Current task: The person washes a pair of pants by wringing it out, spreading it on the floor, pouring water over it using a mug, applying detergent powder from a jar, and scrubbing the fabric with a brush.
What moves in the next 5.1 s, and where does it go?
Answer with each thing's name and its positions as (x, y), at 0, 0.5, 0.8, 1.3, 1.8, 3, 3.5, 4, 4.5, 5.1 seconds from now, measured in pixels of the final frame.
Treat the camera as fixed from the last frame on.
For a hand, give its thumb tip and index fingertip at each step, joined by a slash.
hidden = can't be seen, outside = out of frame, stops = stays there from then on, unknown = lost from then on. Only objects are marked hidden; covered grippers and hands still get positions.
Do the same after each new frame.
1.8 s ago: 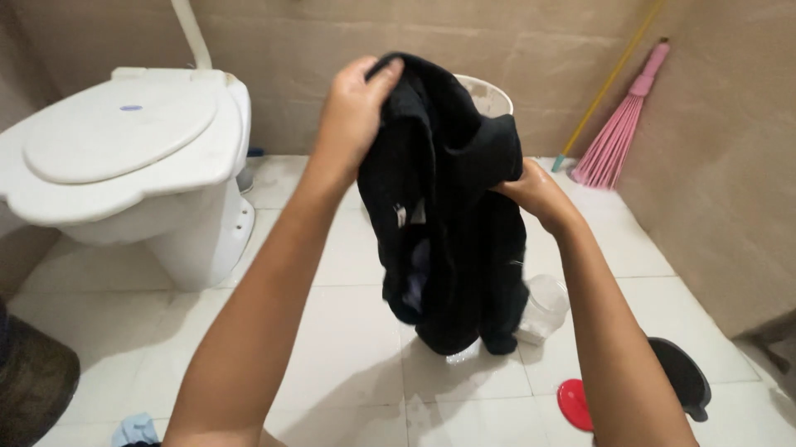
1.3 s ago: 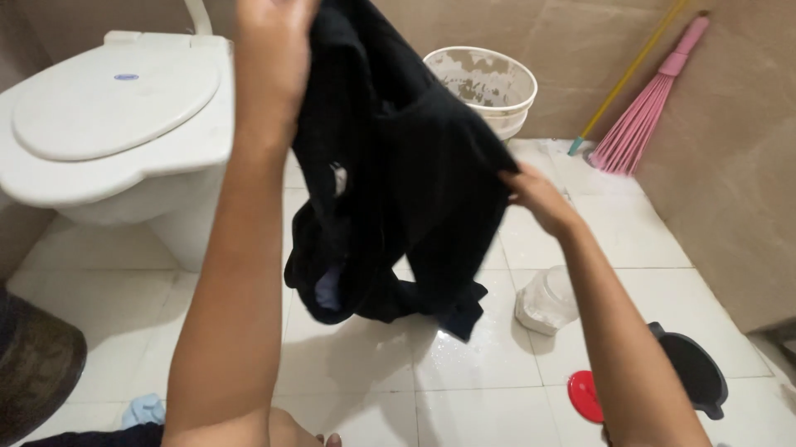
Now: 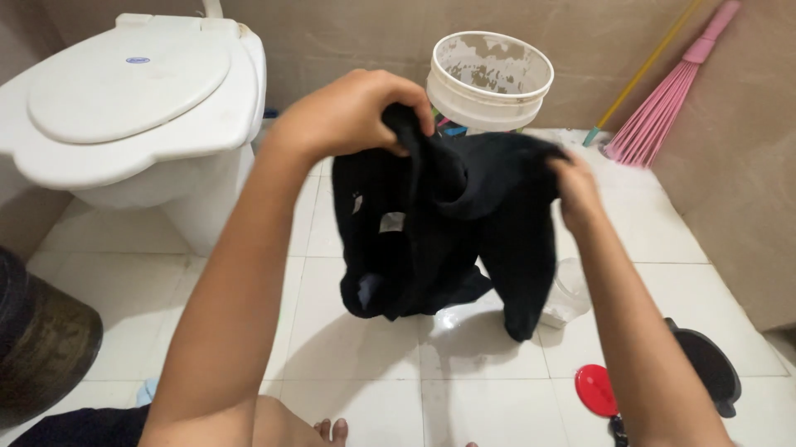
black pants: (442, 217) (395, 214) (417, 237) (463, 253) (491, 222) (423, 178) (422, 149) (448, 148) (408, 305) (404, 335)
left hand: (404, 156)/(429, 129) (387, 38)/(372, 33) (337, 139)/(338, 125) (465, 215)/(458, 176) (423, 212)/(431, 201) (213, 64)/outside (195, 14)/outside (194, 21)/outside (341, 251)/(333, 255) (335, 330)/(326, 338)
right hand: (548, 159)/(541, 147) (406, 242)/(432, 188) (478, 181)/(468, 173) (496, 148)/(495, 113) (565, 125)/(551, 87) (605, 124)/(606, 90) (767, 55)/(703, 53) (736, 66)/(715, 49) (536, 319)/(518, 312) (516, 284)/(534, 289)

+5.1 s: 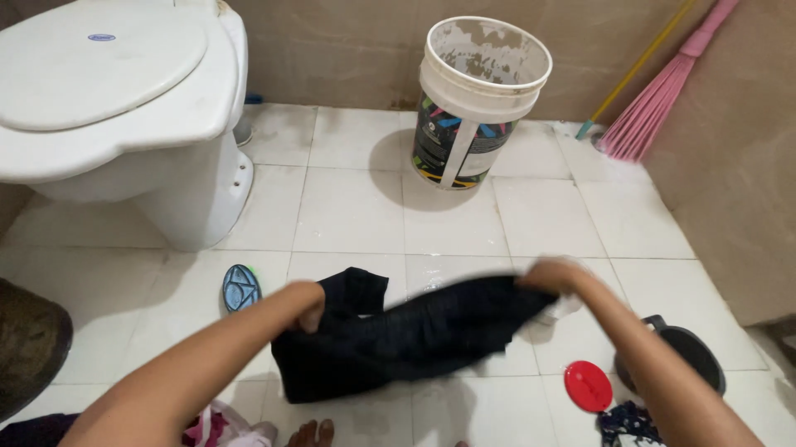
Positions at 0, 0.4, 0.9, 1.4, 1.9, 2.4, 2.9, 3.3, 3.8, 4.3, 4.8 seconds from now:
black pants: (398, 335) (464, 221) (474, 232) (509, 226) (518, 160) (476, 192) outside (457, 259) (415, 341) (403, 325) (410, 333)
left hand: (325, 332)/(314, 339) (322, 280)/(315, 300) (237, 259)/(279, 254) (319, 231)/(312, 267) outside outside outside (330, 228)/(325, 226) (352, 343)/(337, 341) (357, 255)/(340, 246) (346, 272)/(334, 258)
right hand: (517, 284)/(535, 289) (674, 81)/(684, 59) outside outside/(792, 76) outside outside outside (621, 264)/(621, 267) (480, 354)/(487, 357) (389, 270)/(399, 246) (428, 270)/(432, 260)

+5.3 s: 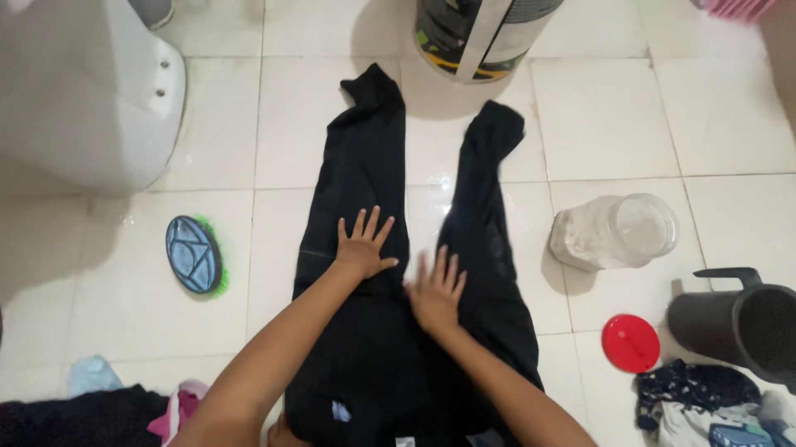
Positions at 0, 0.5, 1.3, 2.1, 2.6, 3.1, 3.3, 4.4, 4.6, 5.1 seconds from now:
black pants: (404, 317) (417, 321) (413, 315) (419, 323) (416, 320) (411, 323) (413, 320) (404, 336) stops
dark grey plastic mug: (740, 325) (740, 325) (740, 325) (740, 325) (740, 325) (740, 325) (740, 325) (740, 325) (740, 325) (681, 301)
left hand: (394, 263)/(391, 218) (446, 269)/(448, 249) (422, 227)/(419, 222) (450, 129)/(435, 96) (414, 256)/(398, 212) (410, 276)/(408, 249) (400, 267)/(400, 239) (381, 268)/(391, 240) (424, 272)/(436, 248) (459, 276)/(468, 255)
right hand: (410, 279)/(432, 249) (472, 253)/(485, 229) (449, 196)/(454, 175) (513, 143)/(522, 113) (422, 255)/(431, 224) (408, 249)/(403, 225) (425, 240)/(419, 223) (694, 227)/(696, 221) (772, 318)/outside (727, 345)/(728, 353)

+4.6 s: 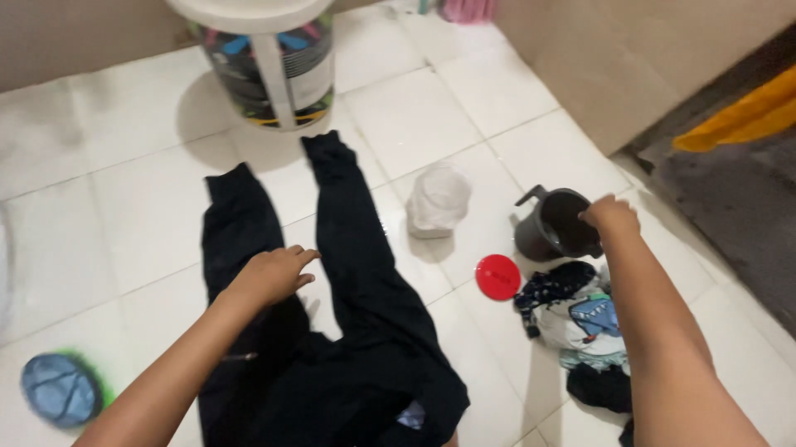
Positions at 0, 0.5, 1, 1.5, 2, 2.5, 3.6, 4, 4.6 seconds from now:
dark grey plastic mug: (556, 226) (548, 221) (519, 167) outside outside outside outside outside outside
left hand: (311, 280)/(316, 256) (340, 270)/(344, 250) (320, 285)/(327, 224) outside outside outside outside outside (53, 388)/(23, 378)
right hand: (580, 207)/(596, 197) (569, 240)/(573, 245) (544, 128)/(550, 133) outside outside outside outside outside/(25, 343) (7, 429)/outside

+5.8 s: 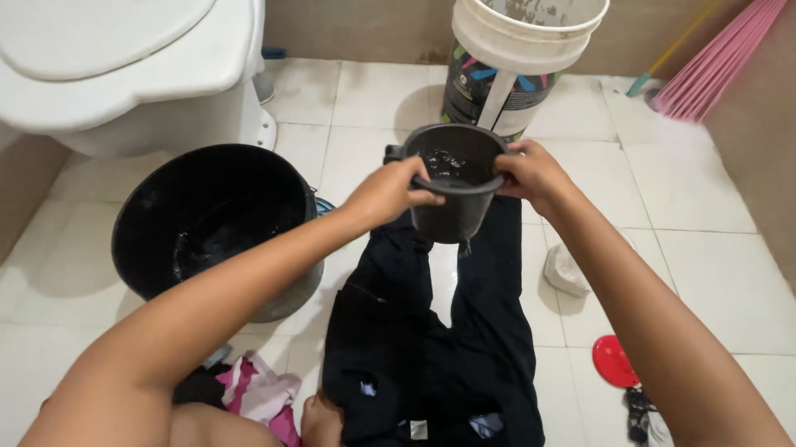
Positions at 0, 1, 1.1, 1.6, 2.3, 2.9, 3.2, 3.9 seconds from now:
dark grey plastic mug: (453, 180) (456, 159) (453, 160) (459, 116) (576, 128) (570, 132) (543, 128) (254, 189)
left hand: (438, 201)/(418, 184) (415, 271)/(411, 281) (414, 273)/(408, 284) (441, 170)/(435, 173) (515, 230)/(518, 230) (508, 208)/(511, 209) (461, 144)/(465, 138) (227, 145)/(223, 144)
right hand: (492, 157)/(499, 152) (491, 130)/(488, 105) (488, 128)/(484, 104) (509, 86)/(514, 76) (625, 104)/(602, 87) (627, 102)/(619, 93) (585, 106)/(581, 91) (460, 186)/(450, 172)

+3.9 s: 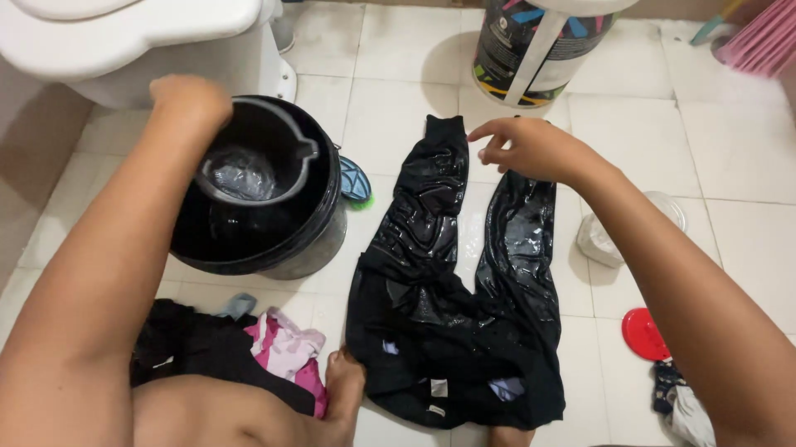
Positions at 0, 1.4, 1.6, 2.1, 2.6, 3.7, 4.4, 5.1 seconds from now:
dark grey plastic mug: (252, 154) (282, 163) (262, 128) (404, 50) (391, 48) (478, 123) (463, 160) (481, 121)
left hand: (219, 103)/(216, 102) (251, 160)/(234, 116) (244, 93)/(240, 45) outside (399, 22)/outside (497, 72)/(497, 70) (497, 117)/(497, 115) (506, 90)/(508, 88)
right hand: (482, 158)/(470, 140) (528, 196)/(520, 179) (553, 184)/(543, 167) (594, 168)/(586, 156) (600, 172)/(593, 162) (604, 162)/(596, 153) (617, 169)/(612, 163) (619, 175)/(616, 172)

